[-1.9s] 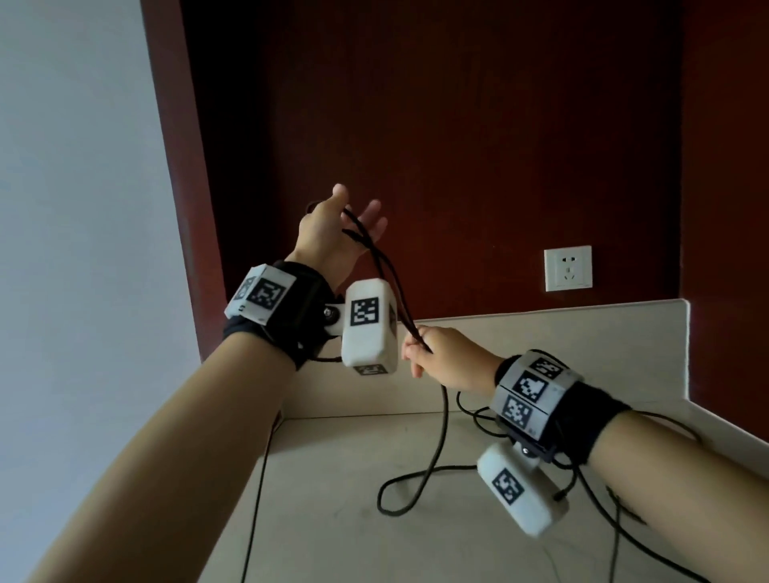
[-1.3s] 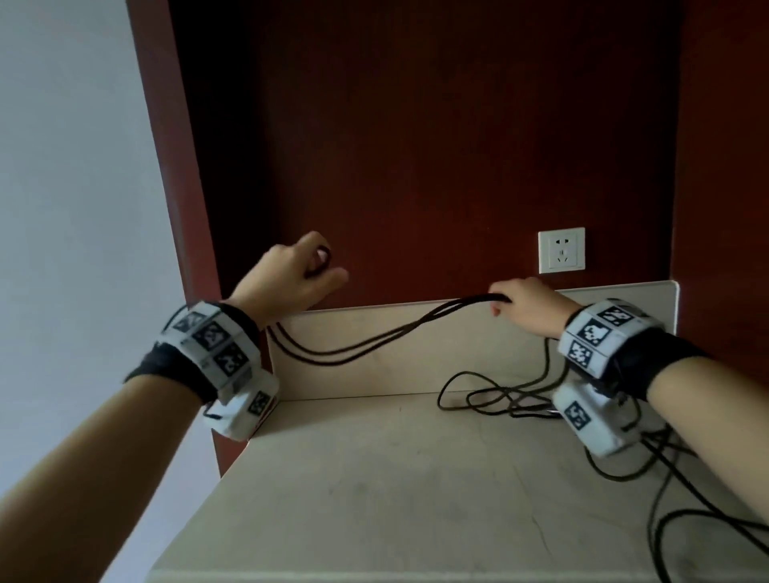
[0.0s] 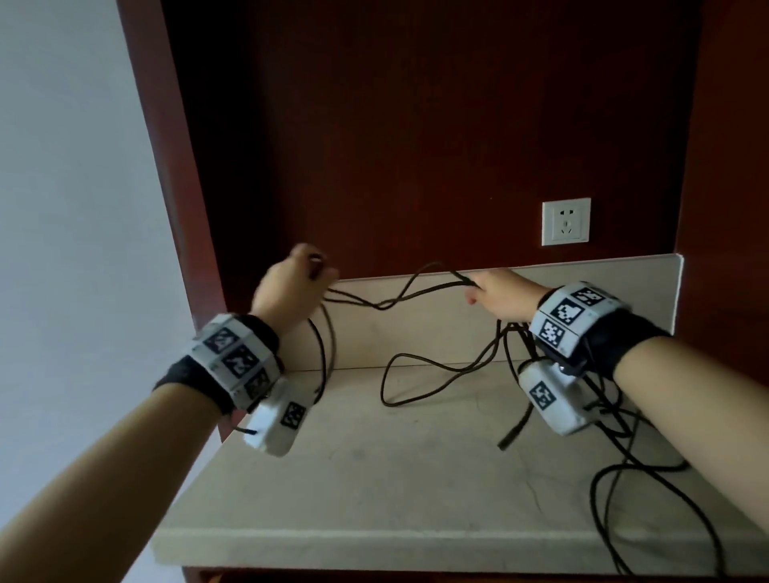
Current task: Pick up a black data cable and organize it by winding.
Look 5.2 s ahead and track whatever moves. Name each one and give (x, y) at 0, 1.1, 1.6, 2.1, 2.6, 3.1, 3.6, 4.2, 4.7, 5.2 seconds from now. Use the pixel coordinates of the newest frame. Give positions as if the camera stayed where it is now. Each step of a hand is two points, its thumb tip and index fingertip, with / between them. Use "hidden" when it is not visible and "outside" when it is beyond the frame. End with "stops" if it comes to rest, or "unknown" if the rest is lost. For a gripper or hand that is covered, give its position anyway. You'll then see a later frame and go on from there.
black data cable: (396, 299) (425, 297) (443, 321) (455, 279) (464, 363) (391, 400) (365, 341) (384, 330) (380, 325) (378, 354)
left hand: (334, 266)/(316, 252) (286, 287)/(283, 300) (269, 300)/(256, 303) (294, 296)/(293, 308) (320, 302)/(314, 318) (345, 209)/(347, 227) (365, 219)/(366, 215) (298, 227)/(288, 251) (280, 214)/(261, 243) (264, 229)/(263, 258)
right hand: (466, 286)/(469, 301) (501, 306)/(510, 330) (559, 313)/(540, 306) (607, 204)/(597, 165) (579, 316)/(582, 332) (405, 307)/(400, 279) (371, 247)/(372, 257) (502, 200)/(503, 197) (542, 175)/(531, 169) (504, 206)/(493, 209)

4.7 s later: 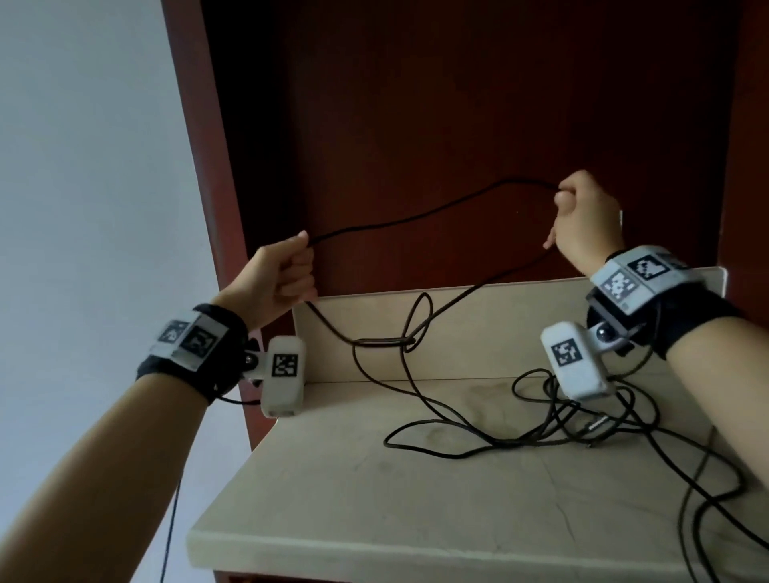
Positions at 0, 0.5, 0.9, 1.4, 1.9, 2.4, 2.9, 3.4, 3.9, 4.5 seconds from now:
black data cable: (406, 340) (403, 368) (384, 360) (386, 296) (385, 356) (349, 296) (397, 327) (411, 355) (422, 336) (388, 285)
left hand: (312, 233)/(295, 261) (296, 247)/(295, 275) (328, 203)/(334, 218) (322, 152)/(325, 174) (317, 161)/(329, 187) (280, 170)/(306, 207) (330, 182)/(392, 208) (333, 233)/(324, 293) (394, 371)/(358, 426) (347, 311)/(362, 319)
right hand: (569, 191)/(557, 185) (530, 223)/(519, 225) (473, 218)/(528, 147) (405, 224)/(389, 228) (356, 247)/(341, 262) (342, 317)/(367, 347) (387, 358)/(420, 385) (485, 339)/(520, 347) (458, 326)/(482, 324) (413, 289)/(412, 303)

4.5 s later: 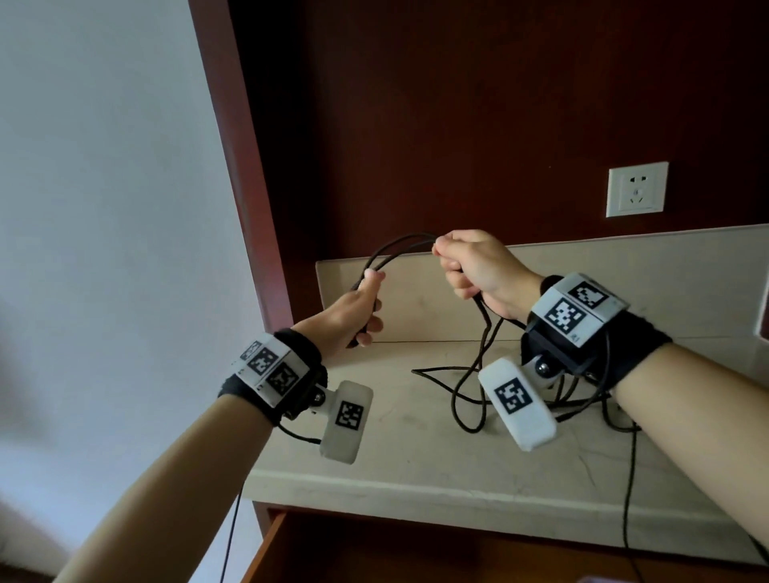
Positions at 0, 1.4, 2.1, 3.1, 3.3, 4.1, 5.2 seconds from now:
black data cable: (415, 239) (390, 326) (405, 206) (431, 264) (418, 251) (364, 277) (400, 279)
left hand: (373, 266)/(387, 275) (307, 213)/(304, 247) (209, 200)/(227, 231) (408, 278)/(404, 289) (368, 251)/(359, 264) (260, 242)/(262, 240) (260, 173)/(263, 173)
right hand: (440, 242)/(439, 255) (421, 355)/(463, 358) (501, 169)/(507, 180) (455, 298)/(450, 275) (473, 306)/(468, 307) (543, 291)/(545, 292) (454, 307)/(454, 322)

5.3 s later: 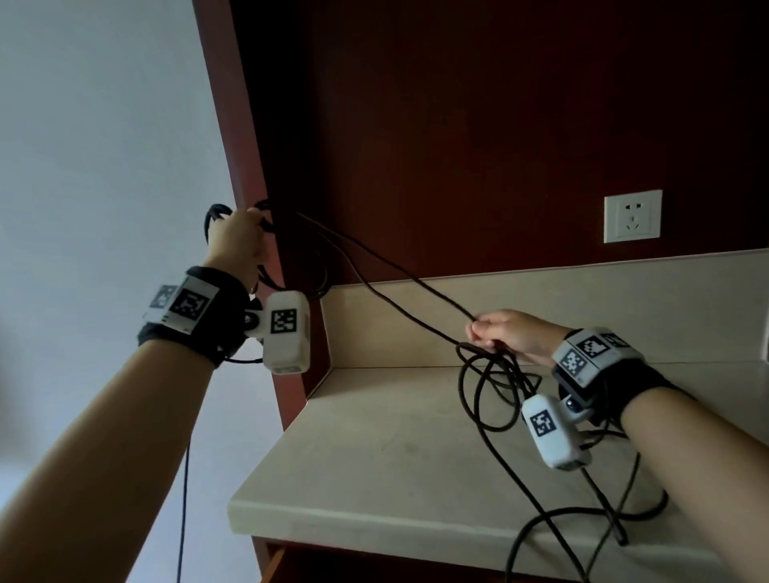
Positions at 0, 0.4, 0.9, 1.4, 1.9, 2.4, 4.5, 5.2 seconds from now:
black data cable: (402, 310) (396, 326) (435, 323) (405, 296) (421, 320) (391, 371) (405, 371) (387, 353)
left hand: (255, 217)/(256, 221) (355, 268)/(357, 276) (418, 251)/(402, 272) (346, 240)/(341, 246) (271, 257)/(278, 270) (288, 259)/(292, 267) (229, 279)/(227, 290) (241, 276)/(239, 286)
right hand: (470, 326)/(471, 343) (464, 221)/(459, 231) (436, 280)/(437, 285) (440, 318)/(444, 330) (533, 280)/(516, 292) (566, 296)/(567, 282) (567, 311)/(574, 302) (417, 327)/(410, 321)

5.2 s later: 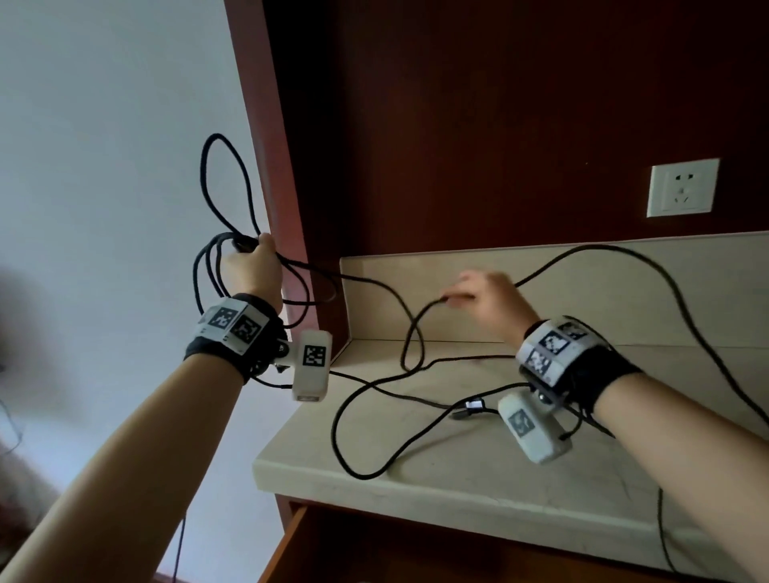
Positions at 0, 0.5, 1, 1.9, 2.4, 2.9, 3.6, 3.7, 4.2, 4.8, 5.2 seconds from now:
black data cable: (412, 325) (398, 314) (417, 326) (375, 310) (397, 326) (411, 309) (424, 306) (423, 304) (437, 311) (456, 249) (445, 246)
left hand: (265, 241)/(264, 250) (271, 245)/(275, 263) (308, 239)/(308, 263) (320, 250)/(319, 274) (304, 255)/(304, 277) (379, 254)/(376, 265) (380, 217)/(373, 242) (368, 202)/(363, 226) (384, 157)/(383, 194) (395, 126)/(408, 175) (371, 109)/(374, 150)
right hand: (445, 299)/(437, 293) (619, 203)/(624, 201) (517, 312)/(505, 311) (486, 211)/(477, 210) (661, 293)/(660, 301) (505, 290)/(518, 276) (495, 238)/(537, 238) (520, 215)/(545, 220) (446, 254)/(452, 248) (453, 264)/(443, 207) (468, 281)/(477, 311)

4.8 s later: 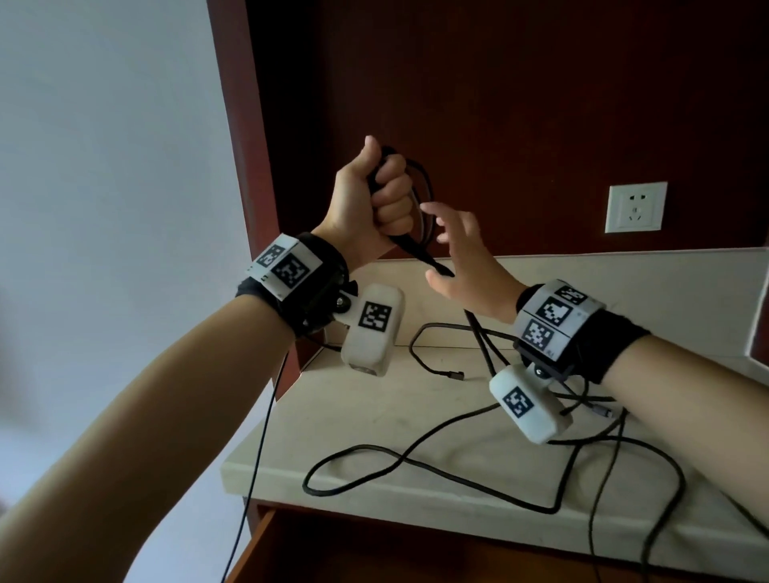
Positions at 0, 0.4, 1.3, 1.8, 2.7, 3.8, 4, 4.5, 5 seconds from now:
black data cable: (427, 256) (415, 253) (402, 327) (423, 355) (442, 303) (417, 284) (412, 323) (423, 336) (417, 305)
left hand: (371, 138)/(380, 185) (348, 121)/(349, 160) (368, 186)/(365, 230) (372, 183)/(375, 226) (403, 320)/(374, 346) (406, 237)/(401, 221) (377, 241)/(379, 250) (415, 270)/(431, 292) (392, 238)/(394, 256)
right hand: (424, 270)/(416, 216) (437, 287)/(446, 316) (457, 308)/(440, 292) (461, 200)/(446, 190) (484, 306)/(501, 311) (415, 321)/(412, 292) (443, 299)/(448, 275) (451, 291)/(443, 288) (415, 325)/(423, 304)

